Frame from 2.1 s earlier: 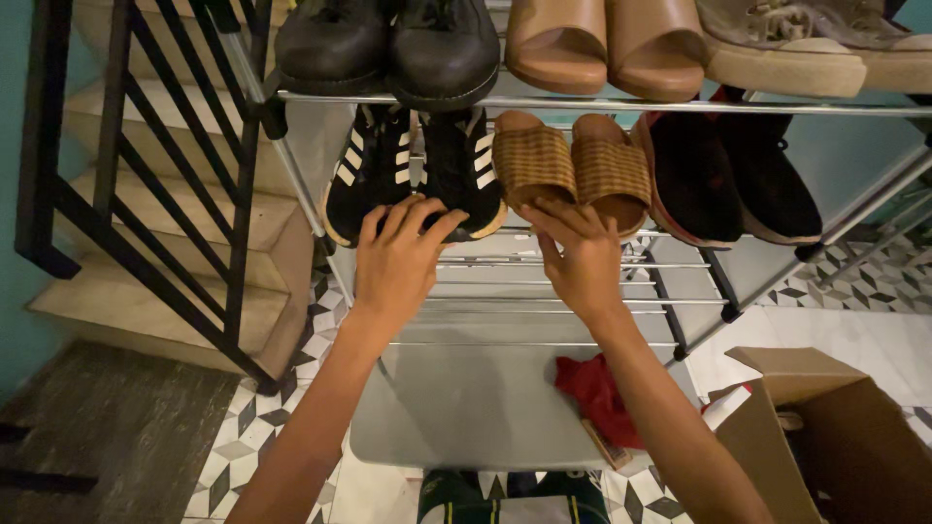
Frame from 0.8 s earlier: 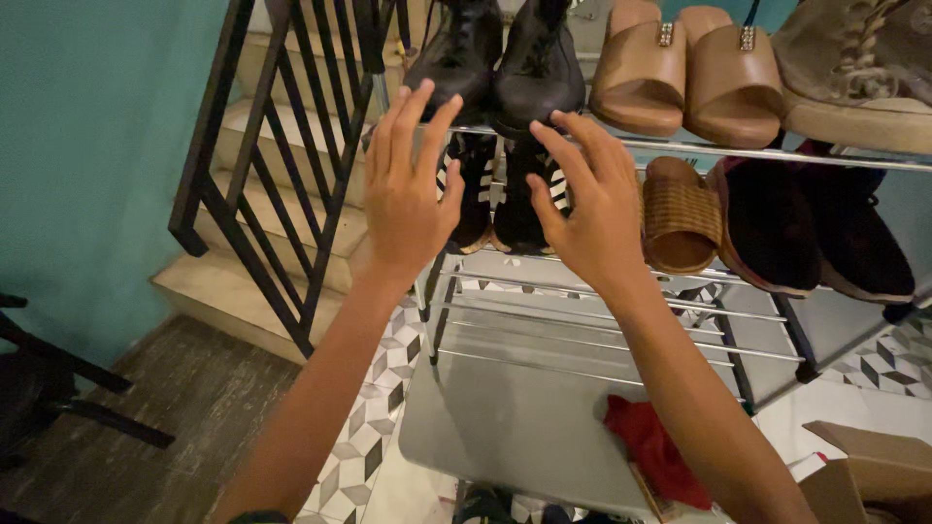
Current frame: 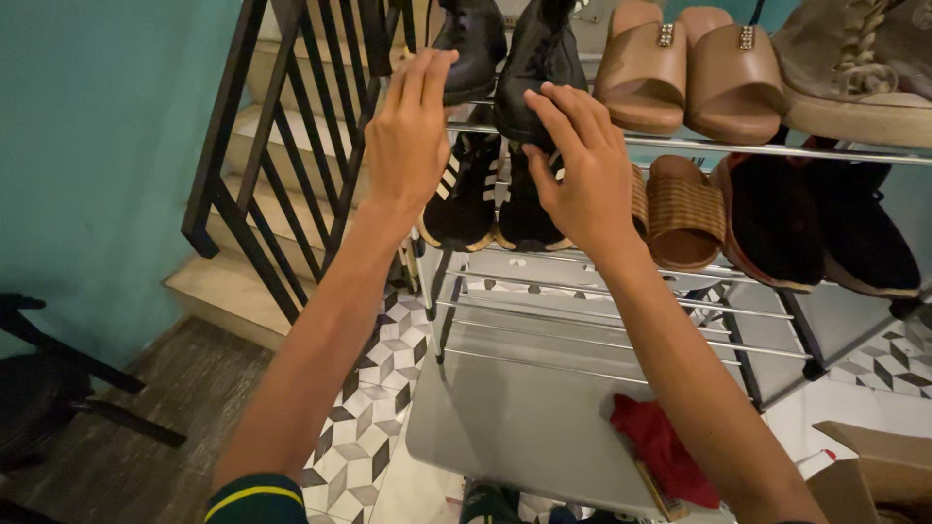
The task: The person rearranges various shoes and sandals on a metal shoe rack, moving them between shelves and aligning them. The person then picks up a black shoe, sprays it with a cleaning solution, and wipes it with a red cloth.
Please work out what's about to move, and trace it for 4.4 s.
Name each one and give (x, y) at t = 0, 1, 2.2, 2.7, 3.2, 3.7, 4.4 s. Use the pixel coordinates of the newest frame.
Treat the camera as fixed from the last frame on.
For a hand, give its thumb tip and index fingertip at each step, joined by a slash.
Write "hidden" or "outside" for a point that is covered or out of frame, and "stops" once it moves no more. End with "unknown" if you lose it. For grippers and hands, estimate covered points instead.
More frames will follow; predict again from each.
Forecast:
black leather boot: (466, 51) (436, 39) (556, 401) (572, 383) (571, 373) (563, 372) (555, 377)
spray bottle with white and red nozzle: (811, 467) (811, 467) (811, 467) (811, 467) (811, 467) (768, 417) (656, 416)
left hand: (437, 108)/(448, 56) outside/(299, 31) (456, 400)/(462, 391) (511, 362)/(506, 364) (513, 346)/(514, 347) (500, 349)/(500, 346) (489, 356)/(504, 349)
right hand: (531, 150)/(533, 95) (534, 147)/(538, 93) (620, 413)/(618, 380) (624, 424)/(623, 414) (687, 455)/(695, 452) (738, 445)/(806, 449) (655, 448)/(647, 447)

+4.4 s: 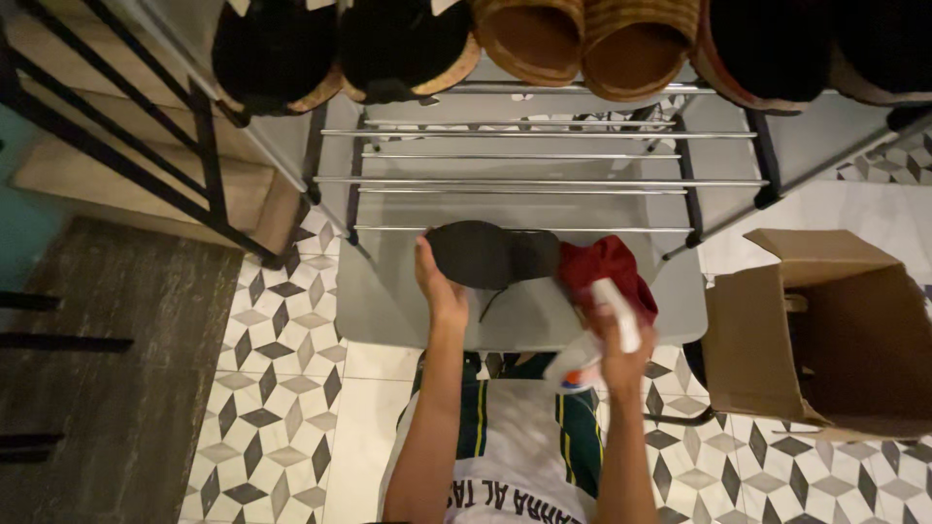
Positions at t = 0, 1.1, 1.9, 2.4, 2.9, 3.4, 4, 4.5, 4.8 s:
black leather boot: (491, 256) (471, 258) (464, 276) (466, 274) (456, 274) (454, 262) (464, 262) (458, 277) (490, 250)
spray bottle with white and red nozzle: (593, 346) (551, 348) (558, 347) (557, 348) (569, 345) (565, 349) (527, 354) (515, 358) (533, 348)
left hand: (415, 241)/(434, 226) (384, 254)/(405, 234) (367, 279)/(393, 262) (356, 276)/(386, 260) (331, 287)/(360, 268) (349, 298)/(370, 268) (358, 286)/(389, 259) (392, 260)/(409, 250) (487, 228)/(457, 206)
right hand: (605, 308)/(598, 306) (544, 296)/(535, 303) (556, 300)/(544, 295) (554, 305)/(542, 298) (584, 300)/(569, 284) (566, 309)/(548, 298) (507, 317)/(501, 308) (485, 324)/(487, 314) (532, 303)/(524, 297)

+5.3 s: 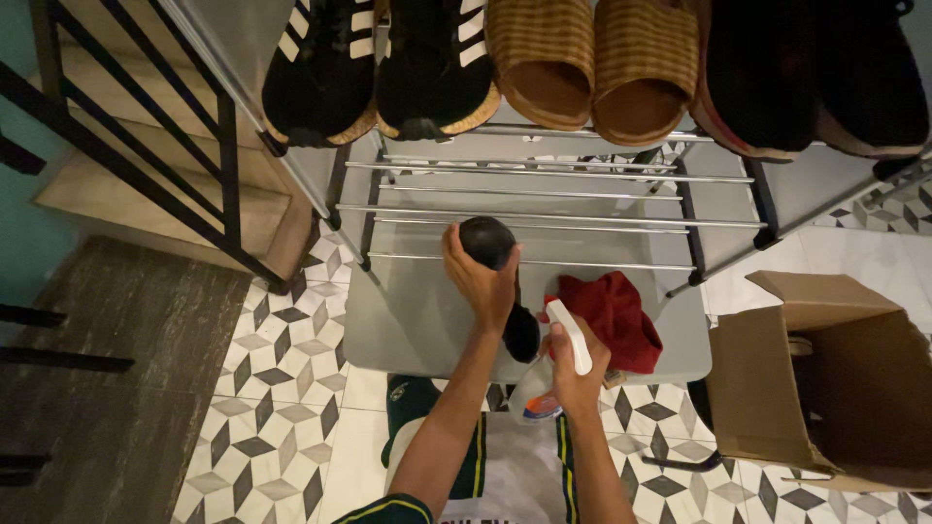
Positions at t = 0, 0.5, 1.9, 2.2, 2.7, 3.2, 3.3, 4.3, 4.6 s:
black leather boot: (497, 266) (506, 281) (504, 269) (503, 270) (475, 312) (458, 316) (459, 316) (492, 298) (490, 290)
spray bottle with white and red nozzle: (553, 371) (540, 357) (542, 364) (551, 364) (549, 368) (553, 383) (550, 384) (697, 343) (726, 334)
left hand: (518, 249)/(454, 225) (525, 281)/(480, 254) (535, 260)/(473, 238) (535, 270)/(475, 243) (448, 262)/(396, 264) (394, 275)/(439, 246) (399, 274)/(443, 244) (434, 251)/(460, 230) (434, 249)/(458, 230)
right hand: (556, 326)/(546, 316) (535, 305)/(529, 306) (533, 316)/(533, 309) (552, 319)/(545, 306) (558, 318)/(547, 305) (550, 331)/(533, 315) (542, 328)/(526, 321) (739, 314)/(757, 303) (773, 310)/(795, 307)

